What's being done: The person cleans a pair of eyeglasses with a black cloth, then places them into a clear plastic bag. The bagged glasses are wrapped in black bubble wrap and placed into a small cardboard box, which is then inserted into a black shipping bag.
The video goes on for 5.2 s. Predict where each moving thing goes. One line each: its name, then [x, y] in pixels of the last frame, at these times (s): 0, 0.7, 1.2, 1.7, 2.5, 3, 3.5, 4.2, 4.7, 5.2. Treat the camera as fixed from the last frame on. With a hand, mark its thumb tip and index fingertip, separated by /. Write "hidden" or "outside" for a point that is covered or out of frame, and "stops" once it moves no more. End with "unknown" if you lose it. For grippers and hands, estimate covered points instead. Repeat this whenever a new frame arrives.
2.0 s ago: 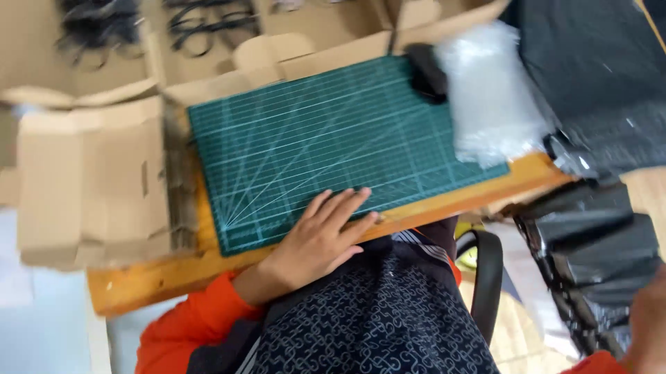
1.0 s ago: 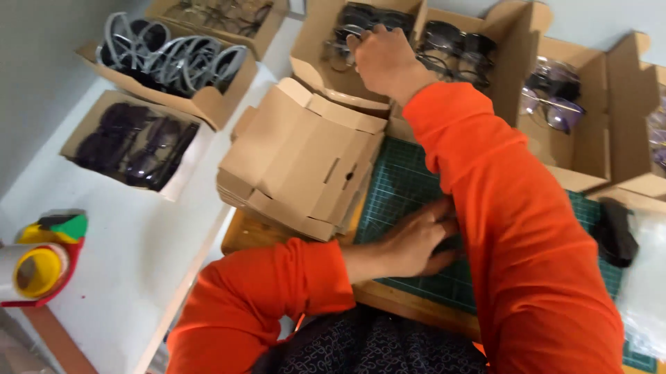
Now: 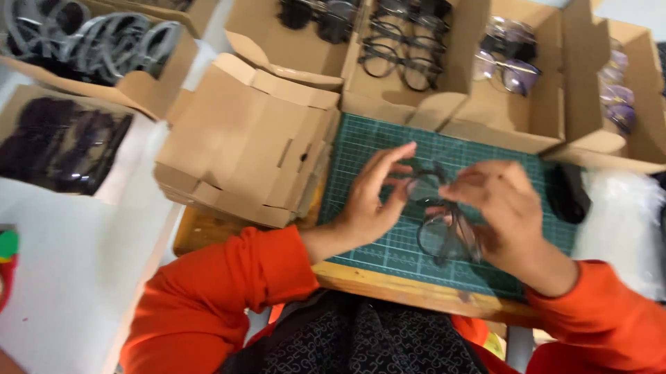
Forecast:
gray-framed clear eyeglasses: [437, 213] [466, 213] [451, 182] [450, 203] [452, 188] [459, 196] [462, 206] [473, 198] [475, 205] [485, 206]
left hand: [408, 184]/[416, 150] [430, 184]/[438, 178] [417, 165]/[425, 158] [424, 189]/[432, 183] [410, 167]/[418, 169] [419, 176]/[422, 167] [411, 163]/[414, 147] [408, 171]/[415, 150] [417, 174]/[422, 144] [439, 223]/[449, 204]
right hand: [437, 206]/[442, 187] [492, 190]/[483, 178] [491, 188]/[482, 181] [479, 198]/[474, 191] [500, 182]/[484, 177] [494, 185]/[491, 180] [539, 176]/[556, 156] [530, 181]/[519, 163] [544, 172]/[546, 157] [509, 218]/[521, 206]

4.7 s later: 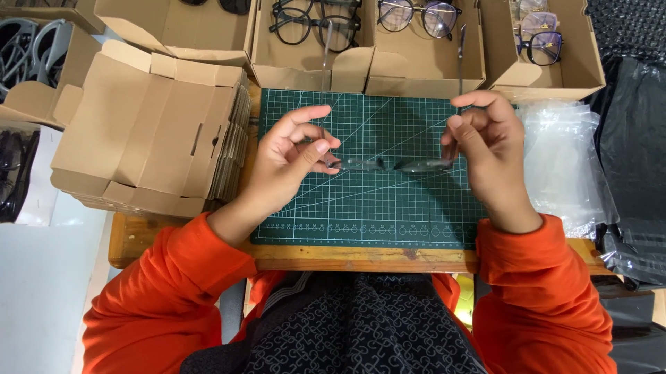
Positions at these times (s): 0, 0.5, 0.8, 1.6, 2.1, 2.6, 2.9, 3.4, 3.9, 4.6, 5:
gray-framed clear eyeglasses: [390, 164] [393, 164] [392, 161] [385, 153] [390, 175] [391, 175] [398, 182] [363, 165] [388, 162] [366, 169] [374, 154]
left hand: [324, 143]/[326, 110] [355, 189]/[353, 169] [378, 221]/[382, 197] [328, 145]/[332, 129] [311, 150]/[326, 136] [311, 149]/[322, 142] [326, 162]/[331, 140] [362, 214]/[370, 212] [379, 231]/[389, 222] [312, 134]/[328, 111] [327, 145]/[333, 137]
right hand: [453, 118]/[453, 102] [419, 172]/[429, 157] [382, 203]/[377, 192] [471, 130]/[464, 115] [462, 123]/[452, 122] [464, 120]/[457, 119] [472, 116]/[475, 98] [458, 134]/[442, 121] [389, 214]/[383, 207] [438, 183]/[424, 183] [498, 128]/[507, 88]

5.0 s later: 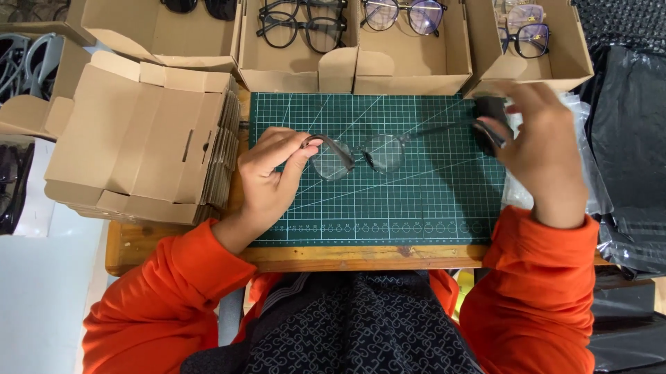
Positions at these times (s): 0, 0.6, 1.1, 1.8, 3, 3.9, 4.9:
gray-framed clear eyeglasses: [359, 155] [357, 147] [357, 133] [353, 132] [355, 137] [360, 145] [387, 163]
black cleaning cloth: [490, 125] [466, 107] [437, 130] [436, 146] [416, 149] [407, 143] [409, 148]
left hand: [312, 148]/[317, 139] [310, 151]/[310, 141] [307, 149]/[311, 146] [304, 154]/[309, 146] [304, 158]/[308, 149] [312, 169]/[318, 164] [355, 211]/[354, 207]
right hand: [484, 123]/[490, 84] [488, 109]/[499, 113] [466, 111]/[473, 126] [448, 122]/[449, 125] [416, 149]/[427, 137] [442, 134]/[431, 146] [408, 142]/[442, 87]

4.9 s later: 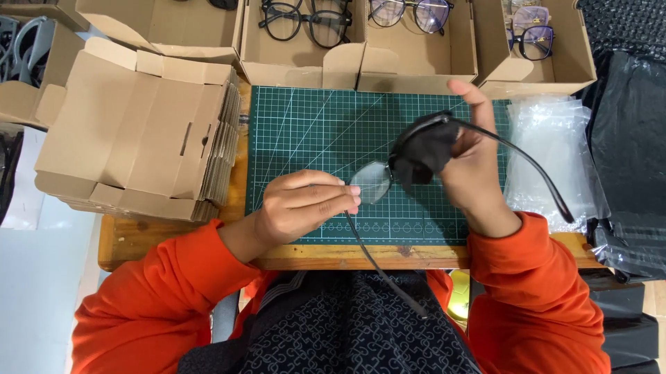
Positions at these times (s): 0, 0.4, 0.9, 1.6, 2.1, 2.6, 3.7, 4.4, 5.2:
black cleaning cloth: [423, 149] [426, 152] [441, 140] [441, 140] [441, 144] [426, 157] [432, 157] [441, 146] [429, 149]
left hand: [359, 209]/[358, 205] [361, 208]/[361, 205] [359, 204]/[361, 203] [358, 201]/[360, 200] [356, 199]/[358, 198] stops
right hand: [413, 141]/[450, 86] [417, 144]/[443, 90] [436, 130]/[468, 83] [427, 132]/[459, 87] [418, 139]/[452, 90] [402, 155]/[434, 97] [405, 145]/[445, 91] [415, 135]/[448, 91] [406, 141]/[427, 105]

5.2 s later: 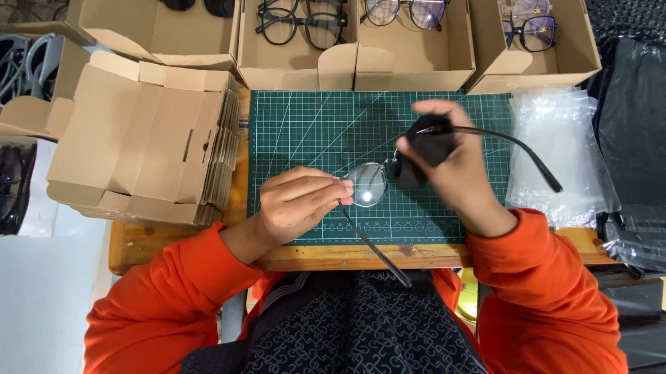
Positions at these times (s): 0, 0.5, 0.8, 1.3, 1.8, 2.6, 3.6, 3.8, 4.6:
gray-framed clear eyeglasses: [391, 162] [385, 154] [383, 159] [388, 155] [389, 167] [388, 162] [378, 155] stops
black cleaning cloth: [425, 148] [420, 143] [414, 153] [433, 134] [424, 145] [422, 145] [414, 146] stops
left hand: [349, 196]/[354, 194] [347, 194]/[351, 190] [346, 196]/[350, 194] [350, 202]/[354, 202] [349, 205]/[353, 204] [349, 206]/[351, 205] [347, 203]/[351, 202] [349, 204]/[352, 203] [349, 211]/[351, 207]
right hand: [401, 140]/[420, 103] [414, 142]/[423, 90] [401, 152]/[426, 91] [420, 132]/[451, 78] [400, 157]/[419, 96] [407, 158]/[427, 89] [418, 142]/[393, 137] [409, 145]/[396, 142] [396, 150]/[398, 150]

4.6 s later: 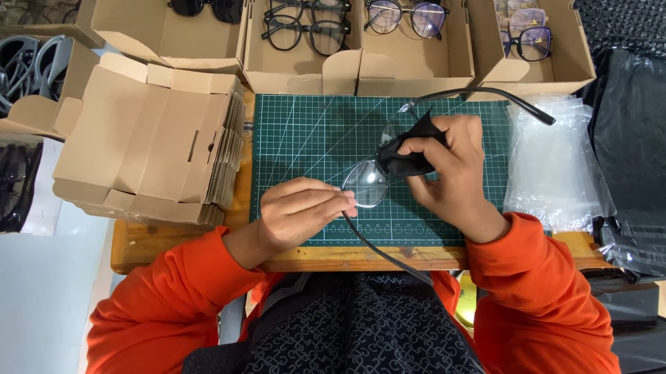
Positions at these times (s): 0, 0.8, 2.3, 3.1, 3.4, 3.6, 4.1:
gray-framed clear eyeglasses: [380, 159] [370, 142] [380, 153] [383, 148] [387, 151] [388, 147] [383, 147]
black cleaning cloth: [412, 146] [402, 149] [370, 180] [364, 180] [363, 178] [372, 169] [368, 166]
left hand: [353, 208]/[355, 205] [351, 195]/[351, 195] [360, 206]/[366, 204] stops
right hand: [398, 151]/[400, 151] [387, 171]/[395, 146] [380, 175]/[383, 161] [365, 185]/[375, 162] [359, 189]/[364, 164] [375, 172]/[383, 154] [371, 170]/[387, 137]

